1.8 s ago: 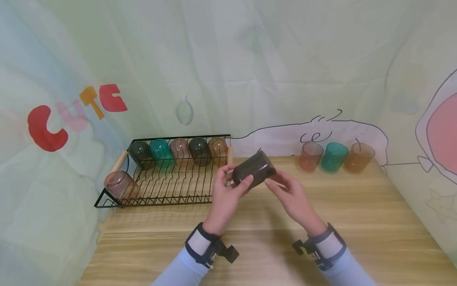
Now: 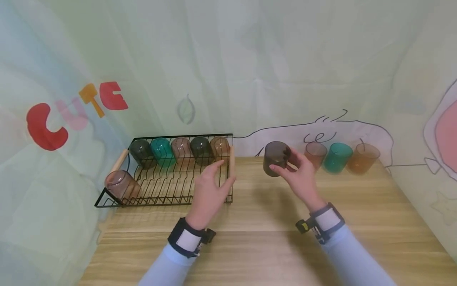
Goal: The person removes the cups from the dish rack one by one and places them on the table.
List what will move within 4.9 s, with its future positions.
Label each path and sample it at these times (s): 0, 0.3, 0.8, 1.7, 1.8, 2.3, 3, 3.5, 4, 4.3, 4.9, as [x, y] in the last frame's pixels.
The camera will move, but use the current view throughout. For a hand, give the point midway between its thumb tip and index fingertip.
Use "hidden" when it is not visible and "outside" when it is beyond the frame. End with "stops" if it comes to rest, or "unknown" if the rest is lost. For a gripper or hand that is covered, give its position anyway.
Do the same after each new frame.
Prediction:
dark gray translucent cup: [276, 158] [282, 153] [286, 151] [288, 152] [288, 152] [288, 154] [289, 156] stops
pink translucent cup: [122, 185] [122, 185] [122, 185] [122, 185] [122, 185] [122, 185] [122, 185] [122, 185] [122, 185] [128, 186] [138, 189]
left hand: [222, 168] [213, 172] [216, 195] [213, 202] [213, 202] [213, 202] [206, 188] [169, 169] [147, 165] [138, 164] [130, 174]
right hand: [269, 157] [275, 151] [279, 150] [281, 150] [281, 151] [283, 152] [285, 157] [294, 162] [293, 174] [286, 178] [281, 184]

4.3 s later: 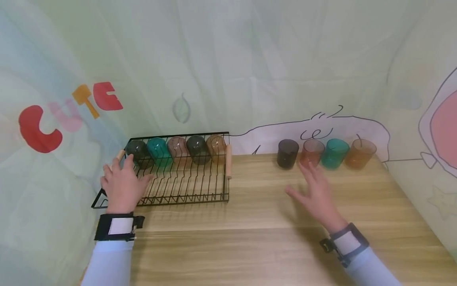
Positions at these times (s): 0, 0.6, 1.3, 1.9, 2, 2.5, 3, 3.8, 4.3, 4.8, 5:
pink translucent cup: [123, 185] [134, 188] [137, 183] [159, 167] [164, 165] [194, 159] [233, 158] [257, 157] [261, 161] stops
left hand: [134, 164] [126, 174] [130, 176] [151, 160] [156, 159] [186, 155] [215, 153] [236, 155] [244, 162] [247, 168] [244, 168]

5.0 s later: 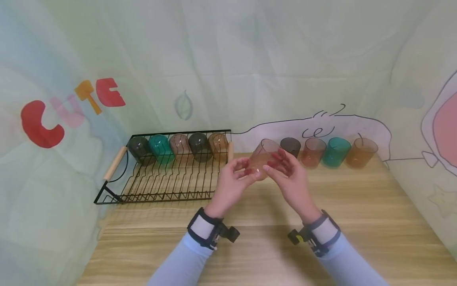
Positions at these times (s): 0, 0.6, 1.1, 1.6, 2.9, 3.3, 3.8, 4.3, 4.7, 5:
pink translucent cup: [264, 160] [265, 151] stops
left hand: [246, 165] [228, 171] [221, 194] [219, 200] [218, 200] [214, 191] [169, 159] [146, 145] stops
right hand: [262, 157] [261, 152] [260, 148] [260, 149] [259, 149] [260, 150] [273, 155] [284, 169] [283, 175] [280, 177]

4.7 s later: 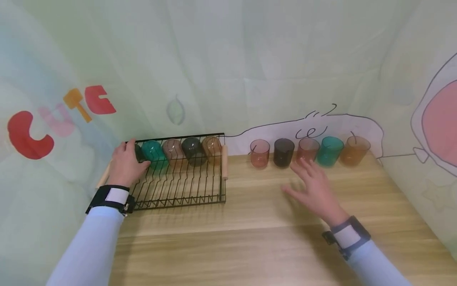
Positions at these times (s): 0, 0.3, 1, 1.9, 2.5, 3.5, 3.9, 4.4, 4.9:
dark gray translucent cup: [138, 153] [138, 153] [141, 151] [133, 155] [140, 146] [223, 161] [248, 161] [256, 162] [261, 166]
left hand: [135, 150] [138, 150] [137, 149] [123, 150] [131, 143] [207, 161] [227, 164] [239, 166] [245, 174]
right hand: [278, 176] [274, 179] [272, 182] [271, 181] [270, 179] [268, 174] [262, 171] [258, 165] [257, 165]

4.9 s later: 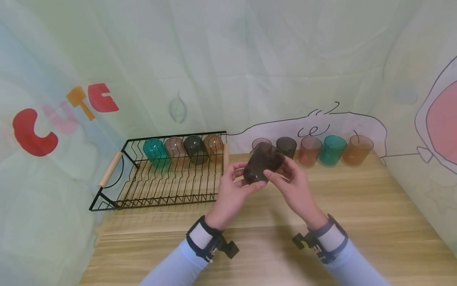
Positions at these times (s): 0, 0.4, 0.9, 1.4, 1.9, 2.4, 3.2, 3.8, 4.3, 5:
dark gray translucent cup: [264, 164] [264, 164] [287, 160] [334, 153] [359, 158] [366, 163] [367, 165] stops
left hand: [247, 172] [248, 174] [231, 168] [211, 168] [206, 193] [202, 200] [201, 201] [166, 159] [148, 149] [152, 149]
right hand: [259, 162] [260, 164] [281, 159] [326, 153] [353, 156] [357, 160] unknown

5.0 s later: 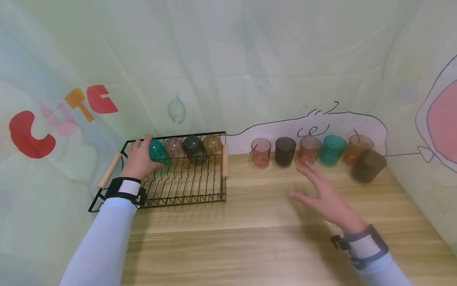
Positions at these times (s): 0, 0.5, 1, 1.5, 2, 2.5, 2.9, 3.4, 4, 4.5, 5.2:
teal translucent cup: [158, 152] [158, 152] [158, 152] [150, 153] [166, 150] [199, 155] [221, 161] [243, 163] [255, 163] [259, 164] [263, 170]
left hand: [151, 150] [154, 150] [150, 148] [142, 148] [159, 143] [190, 151] [204, 157] [224, 160] [234, 162] [242, 167] [250, 178]
right hand: [285, 179] [282, 180] [282, 179] [284, 177] [286, 177] [287, 175] [285, 174] [278, 173] [262, 171] [263, 166] [260, 168]

